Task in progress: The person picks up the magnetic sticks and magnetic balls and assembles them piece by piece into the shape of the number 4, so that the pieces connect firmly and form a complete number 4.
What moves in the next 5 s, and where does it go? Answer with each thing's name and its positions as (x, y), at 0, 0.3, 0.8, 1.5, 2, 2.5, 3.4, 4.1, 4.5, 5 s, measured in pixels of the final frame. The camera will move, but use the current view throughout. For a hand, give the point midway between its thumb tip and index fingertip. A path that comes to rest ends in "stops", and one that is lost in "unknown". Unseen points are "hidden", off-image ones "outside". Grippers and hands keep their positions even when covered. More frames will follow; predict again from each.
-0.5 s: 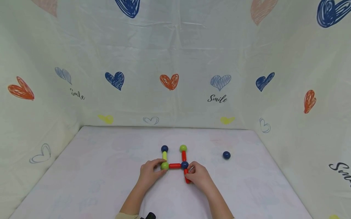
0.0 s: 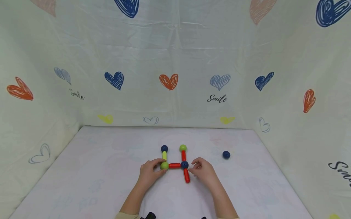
dark blue magnetic ball: (226, 155) (226, 155) (226, 155) (226, 155) (227, 155) (227, 154) (218, 158) (207, 164) (201, 169) (197, 173)
left hand: (164, 168) (164, 168) (164, 168) (163, 168) (163, 167) (163, 167) (167, 164) (177, 165) (180, 167) (182, 167)
right hand: (189, 169) (197, 162) (212, 155) (223, 154) (225, 154) (225, 155) (216, 158) (205, 165) (198, 170) (194, 175)

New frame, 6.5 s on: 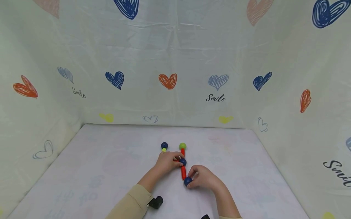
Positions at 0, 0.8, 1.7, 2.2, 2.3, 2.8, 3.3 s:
right hand: (187, 185) (185, 186) (185, 186) (185, 185) (185, 184) (184, 183) (186, 177)

